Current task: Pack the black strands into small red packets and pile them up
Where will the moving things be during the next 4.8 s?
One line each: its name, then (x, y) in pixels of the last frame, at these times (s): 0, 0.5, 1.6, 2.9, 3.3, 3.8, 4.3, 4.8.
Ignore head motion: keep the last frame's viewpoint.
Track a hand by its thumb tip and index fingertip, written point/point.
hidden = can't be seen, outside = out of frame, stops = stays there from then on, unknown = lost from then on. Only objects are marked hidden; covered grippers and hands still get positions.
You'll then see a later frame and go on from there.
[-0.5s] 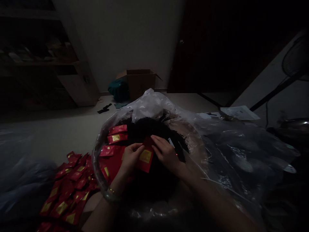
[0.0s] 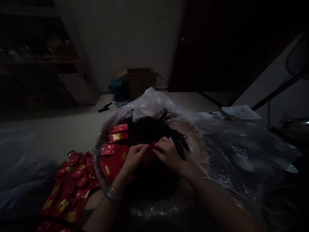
small red packet with gold label: (149, 153) (150, 152) (150, 149) (139, 142) (142, 143) (145, 146) (140, 143) (141, 144)
left hand: (149, 146)/(151, 149) (146, 146)/(147, 148) (150, 152)/(151, 143) (143, 144)/(139, 136) (145, 146)/(140, 137) (148, 151)/(146, 140) (147, 145)/(139, 136) (147, 146)/(139, 136)
right hand: (152, 148)/(153, 151) (147, 157)/(152, 158) (157, 137)/(147, 153) (152, 139)/(151, 127) (158, 142)/(152, 139) (155, 146)/(147, 138) (157, 146)/(153, 137) (156, 155)/(149, 148)

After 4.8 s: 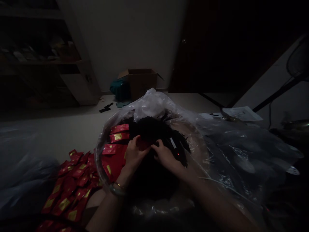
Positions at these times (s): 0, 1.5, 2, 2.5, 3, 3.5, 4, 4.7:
small red packet with gold label: (142, 144) (148, 148) (147, 148) (150, 150) (149, 151) (148, 149) (149, 151) (152, 150)
left hand: (148, 146)/(140, 136) (148, 149)/(148, 141) (151, 151)/(148, 146) (149, 146)/(148, 145) (151, 155)/(151, 150) (150, 152)/(149, 144) (149, 149)/(150, 145) (157, 154)/(155, 146)
right hand: (157, 156)/(150, 148) (156, 144)/(151, 145) (154, 145)/(148, 142) (155, 150)/(152, 148) (156, 151)/(153, 150) (156, 146)/(154, 146) (156, 147)/(150, 146) (154, 141)/(156, 142)

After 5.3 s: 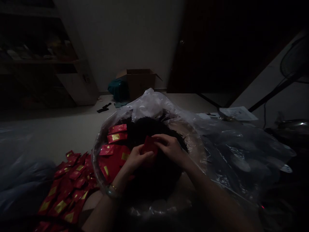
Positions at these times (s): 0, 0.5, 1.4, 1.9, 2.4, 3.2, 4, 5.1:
small red packet with gold label: (150, 150) (148, 153) (150, 154) (146, 150) (145, 150) (145, 149) (148, 155) (148, 157)
left hand: (154, 152)/(154, 148) (149, 144)/(151, 151) (153, 159)/(153, 151) (148, 155)/(149, 144) (147, 155)/(149, 145) (153, 154)/(148, 142) (154, 153)/(153, 149) (157, 157)/(155, 154)
right hand: (155, 142)/(150, 138) (154, 143)/(151, 137) (155, 154)/(155, 155) (156, 145)/(155, 144) (158, 149)/(154, 147) (149, 152)/(145, 144) (159, 136)/(157, 133) (151, 143)/(152, 147)

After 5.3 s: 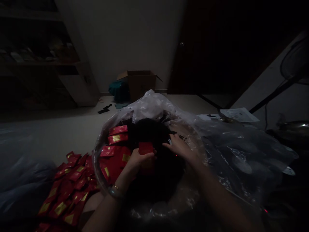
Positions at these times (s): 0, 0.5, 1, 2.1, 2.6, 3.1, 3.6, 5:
small red packet with gold label: (146, 155) (142, 152) (147, 155) (151, 157) (152, 160) (151, 160) (148, 159) (84, 148)
black handheld heat sealer: (172, 145) (171, 146) (164, 139) (161, 145) (158, 147) (157, 148) (164, 138) hidden
left hand: (155, 153)/(153, 149) (151, 148)/(148, 144) (157, 156)/(153, 152) (157, 164)/(155, 161) (160, 166)/(155, 163) (157, 155)/(156, 152) (153, 151)/(152, 148) (130, 156)/(127, 155)
right hand: (163, 144)/(167, 139) (170, 156)/(170, 149) (164, 145)/(161, 138) (160, 154)/(158, 143) (159, 152)/(156, 147) (158, 152)/(155, 149) (161, 145)/(161, 138) (158, 148)/(154, 145)

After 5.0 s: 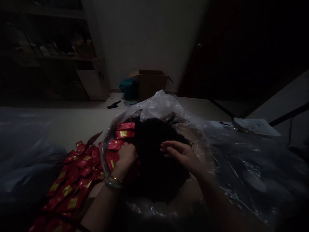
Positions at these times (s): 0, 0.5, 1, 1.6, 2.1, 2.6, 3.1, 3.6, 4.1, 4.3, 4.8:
small red packet with gold label: hidden hidden (132, 154) (159, 154) (157, 153) (162, 143) (161, 150) (158, 151) (156, 150) (150, 145) (143, 139)
left hand: (135, 152)/(132, 150) (132, 153)/(132, 148) (135, 142)/(138, 141) (158, 149)/(156, 145) (155, 148)/(156, 147) (152, 141)/(155, 138) (153, 141)/(157, 142) (158, 157)/(157, 139) (153, 155)/(157, 146) (150, 150)/(150, 139) (148, 143)/(142, 133)
right hand: (166, 148)/(161, 144) (160, 154)/(155, 151) (162, 148)/(158, 140) (167, 144)/(165, 134) (164, 144)/(168, 144) (167, 144)/(167, 146) (165, 146)/(159, 150) (161, 146)/(153, 151) unknown

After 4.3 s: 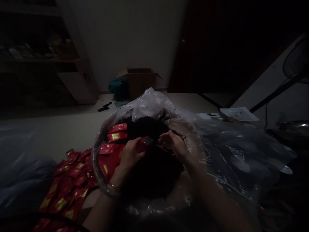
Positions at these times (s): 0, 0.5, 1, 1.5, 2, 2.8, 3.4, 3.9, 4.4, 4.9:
small red packet with gold label: (143, 144) (136, 139) (135, 139) (139, 141) (140, 142) (146, 147) (141, 143) (141, 143) (145, 146) (146, 147)
left hand: (144, 150)/(143, 139) (140, 143)/(134, 134) (139, 143)/(135, 134) (141, 145)/(137, 135) (142, 146)/(139, 136) (148, 153)/(147, 141) (145, 148)/(140, 136) (144, 147)/(139, 135) (146, 152)/(146, 139) (147, 152)/(146, 140)
right hand: (164, 135)/(156, 142) (154, 161)/(145, 142) (145, 164)/(135, 158) (160, 157)/(151, 141) (159, 158)/(149, 149) (155, 147)/(150, 133) (159, 164)/(155, 146) (153, 160)/(146, 153) (162, 142)/(157, 137) (156, 146)/(148, 135)

